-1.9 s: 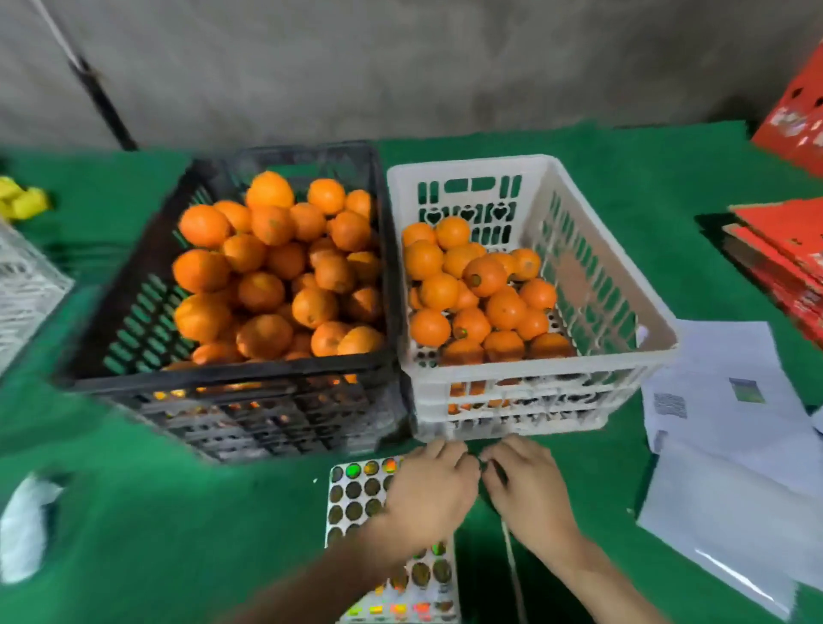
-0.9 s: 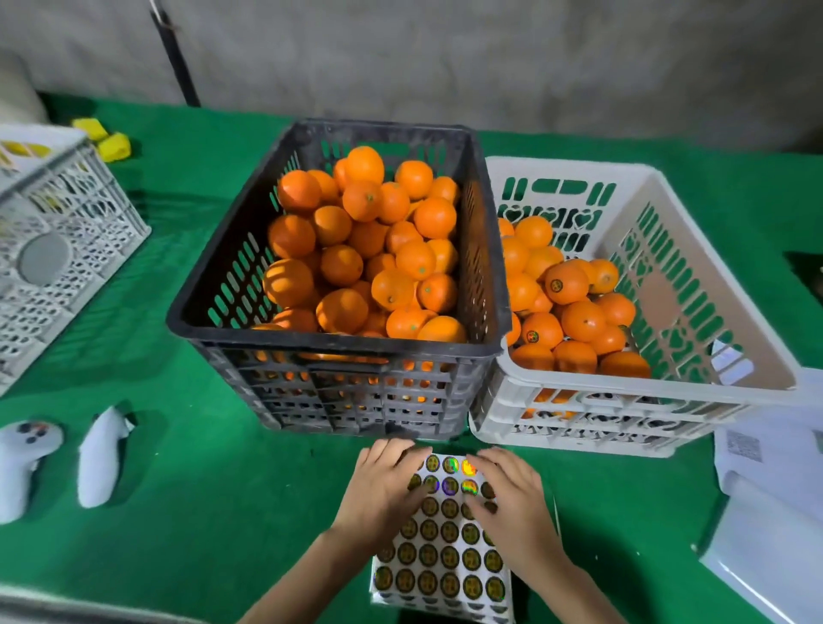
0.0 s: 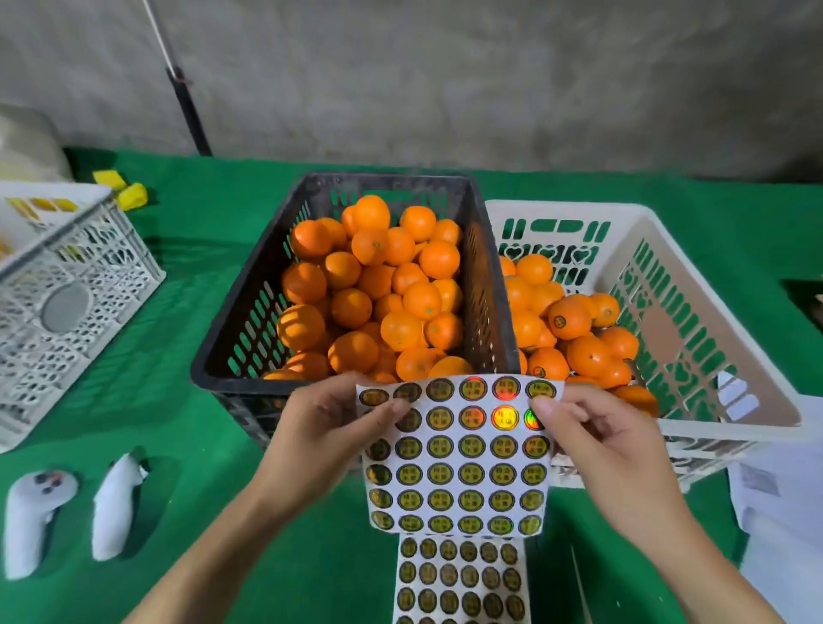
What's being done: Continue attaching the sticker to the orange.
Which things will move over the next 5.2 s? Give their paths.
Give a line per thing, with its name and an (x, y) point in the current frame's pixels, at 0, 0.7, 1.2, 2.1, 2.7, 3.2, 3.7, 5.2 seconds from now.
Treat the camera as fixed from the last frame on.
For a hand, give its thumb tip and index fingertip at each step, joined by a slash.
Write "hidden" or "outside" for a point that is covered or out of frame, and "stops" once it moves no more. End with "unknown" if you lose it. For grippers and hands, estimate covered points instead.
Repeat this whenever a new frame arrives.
sheet of round stickers: (457, 455) (390, 240) (380, 288) (378, 297) (340, 251) (315, 271) (324, 268) (323, 270)
left hand: (398, 402)/(401, 407) (380, 208)/(386, 215) (377, 247)/(384, 258) (382, 239)/(382, 272) (311, 196)/(326, 231) (320, 255)/(309, 245) (325, 250)/(314, 237) (325, 259)/(310, 244)
right hand: (543, 409)/(538, 432) (392, 191)/(393, 188) (394, 249)/(392, 244) (387, 257)/(383, 250) (407, 253)/(408, 244) (353, 333)/(355, 334) (357, 341)/(355, 338) (348, 345)/(357, 323)

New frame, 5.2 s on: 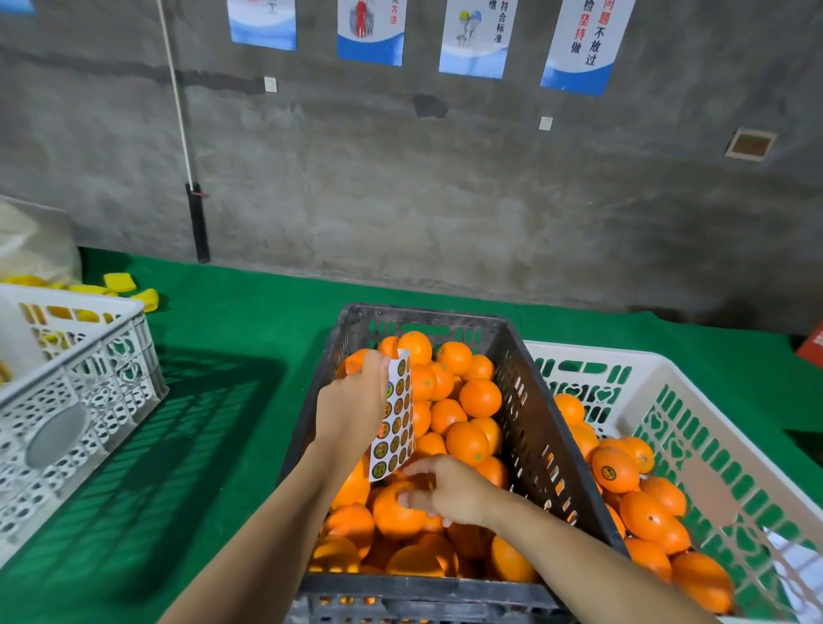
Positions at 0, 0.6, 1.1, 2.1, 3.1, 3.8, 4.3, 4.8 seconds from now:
sheet of round stickers: (392, 417) (407, 368) (402, 425) (437, 445) (424, 418) (398, 423) stops
orange: (399, 509) (481, 396) (575, 408) hidden hidden hidden hidden hidden
left hand: (382, 399)/(373, 385) (348, 349)/(351, 365) (393, 392)/(388, 390) (432, 400)/(436, 411) (420, 391)/(427, 404) (364, 370)/(362, 391) (368, 368)/(371, 391) (372, 372)/(372, 393)
right hand: (400, 498)/(402, 468) (469, 417)/(491, 374) (568, 417)/(621, 398) (430, 426)/(427, 406) (435, 419)/(434, 416) (452, 460)/(465, 459) (441, 453)/(470, 434) (447, 455)/(462, 449)

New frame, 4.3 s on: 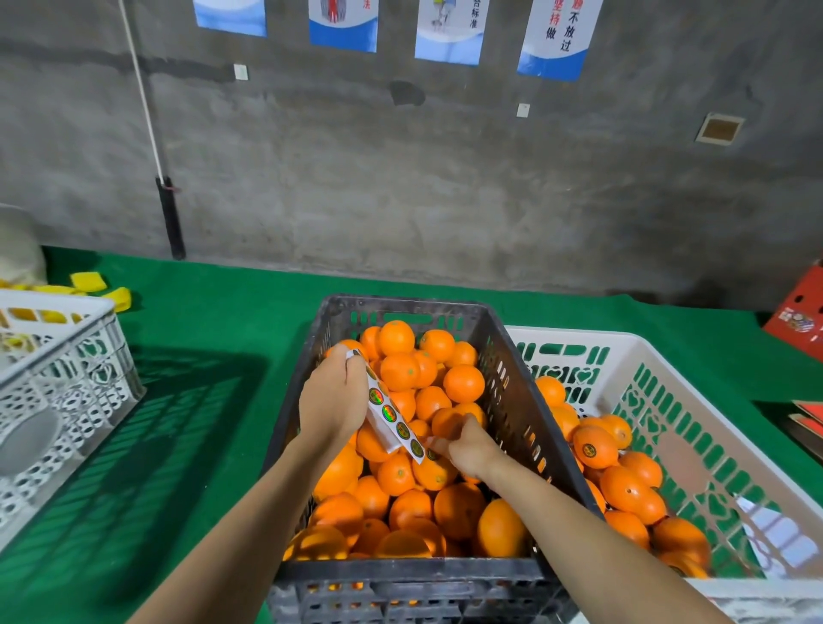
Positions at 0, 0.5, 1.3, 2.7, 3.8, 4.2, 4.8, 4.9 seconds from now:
sheet of round stickers: (387, 412) (386, 413) (390, 388) (413, 367) (425, 429) (406, 417) (400, 398) (398, 398)
orange: (435, 471) (435, 469) (473, 412) (466, 380) (682, 537) stops
left hand: (350, 358)/(353, 380) (353, 362)/(354, 383) (369, 355)/(367, 359) (392, 370)/(393, 375) (414, 403)/(427, 408) (402, 392)/(409, 415) (368, 374)/(363, 375) (367, 372)/(364, 373)
right hand: (426, 439)/(455, 419) (432, 441)/(447, 434) (435, 401)/(444, 406) (469, 386)/(474, 367) (426, 414)/(437, 430) (418, 417)/(416, 420) (456, 476)/(457, 479) (451, 478)/(453, 483)

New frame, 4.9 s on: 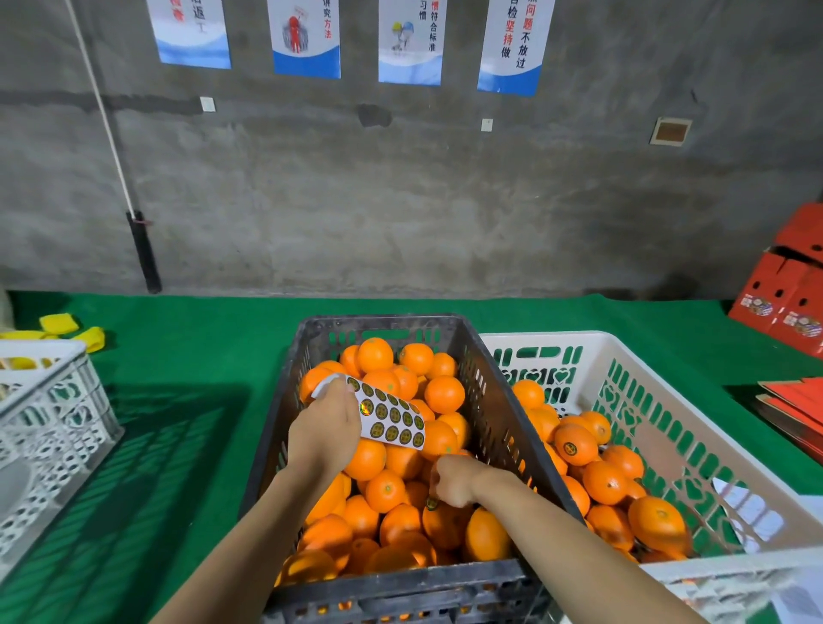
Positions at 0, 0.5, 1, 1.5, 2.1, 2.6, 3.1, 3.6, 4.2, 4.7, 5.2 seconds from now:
sheet of round stickers: (378, 413) (380, 415) (381, 418) (382, 418) (364, 390) (367, 387) (375, 380) (388, 381) (368, 393) (335, 399) (355, 413)
orange: (446, 524) (446, 524) (446, 524) (447, 522) (427, 436) (538, 382) (574, 449) (613, 522) stops
left hand: (346, 391)/(343, 392) (350, 393)/(347, 390) (350, 395)/(347, 395) (352, 395)/(348, 400) (329, 381)/(328, 387) (345, 380)/(342, 391) (353, 381)/(356, 393) (385, 391)/(396, 384) (393, 406)/(391, 413) (358, 412)/(357, 432) (362, 414)/(351, 441)
right hand: (437, 488)/(441, 493) (425, 505)/(431, 489) (435, 486)/(437, 491) (424, 495)/(445, 489) (405, 455)/(426, 429) (517, 405)/(539, 369) (481, 403)/(484, 368) (401, 412)/(409, 386) (402, 422)/(403, 407) (383, 428)/(381, 427) (401, 513)/(401, 527)

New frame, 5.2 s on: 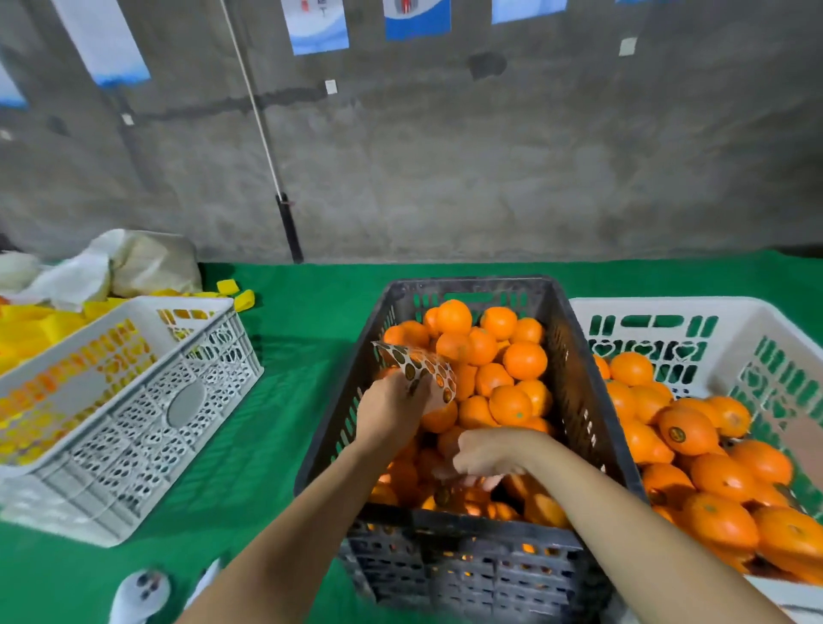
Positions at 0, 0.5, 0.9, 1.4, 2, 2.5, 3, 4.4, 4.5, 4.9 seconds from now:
sheet of round stickers: (419, 369) (437, 376) (434, 376) (437, 382) (399, 342) (415, 355) (425, 356) (419, 364) (423, 362) (394, 342)
orange: (444, 504) (444, 504) (444, 504) (444, 504) (431, 472) (601, 336) (624, 359) hidden hidden hidden
left hand: (425, 370)/(415, 394) (442, 377)/(419, 405) (439, 382)/(415, 410) (441, 384)/(418, 410) (413, 352)/(411, 373) (421, 360)/(420, 372) (431, 369)/(423, 397) (435, 369)/(438, 357) (433, 368)/(438, 359) (405, 347)/(404, 393)
right hand: (460, 466)/(458, 478) (442, 491)/(444, 474) (438, 495)/(439, 488) (436, 484)/(456, 486) (410, 463)/(421, 442) (584, 371)/(607, 317) (588, 372)/(626, 340) (454, 371)/(448, 372) (452, 372)/(448, 381) (425, 425)/(425, 433)

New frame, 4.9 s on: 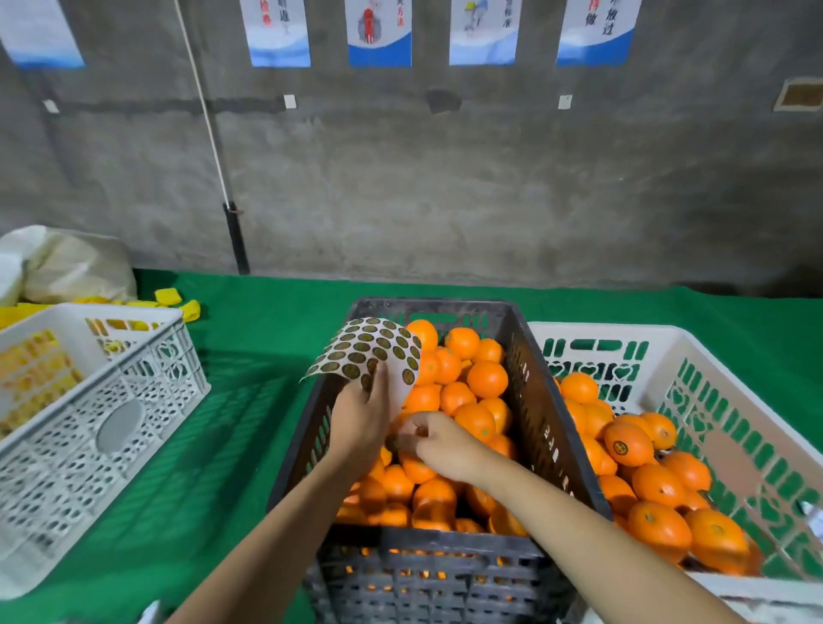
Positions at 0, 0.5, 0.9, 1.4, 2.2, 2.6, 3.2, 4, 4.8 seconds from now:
sheet of round stickers: (372, 356) (381, 374) (390, 378) (389, 379) (387, 383) (350, 352) (339, 361) (397, 375) (372, 371)
orange: hidden hidden hidden hidden hidden (373, 487) (474, 339) (602, 401) (602, 401)
left hand: (382, 362)/(380, 409) (388, 368)/(389, 409) (398, 372)/(391, 375) (400, 375)/(397, 398) (398, 375)/(397, 406) (363, 355)/(367, 381) (353, 363)/(361, 398) (392, 369)/(396, 369) (397, 381)/(395, 366)
right hand: (398, 441)/(398, 448) (361, 494)/(365, 498) (372, 498)/(367, 497) (369, 498)/(368, 502) (382, 502)/(388, 510) (361, 499)/(373, 472) (468, 339)/(494, 311) (484, 340)/(475, 338) (408, 377)/(409, 364)

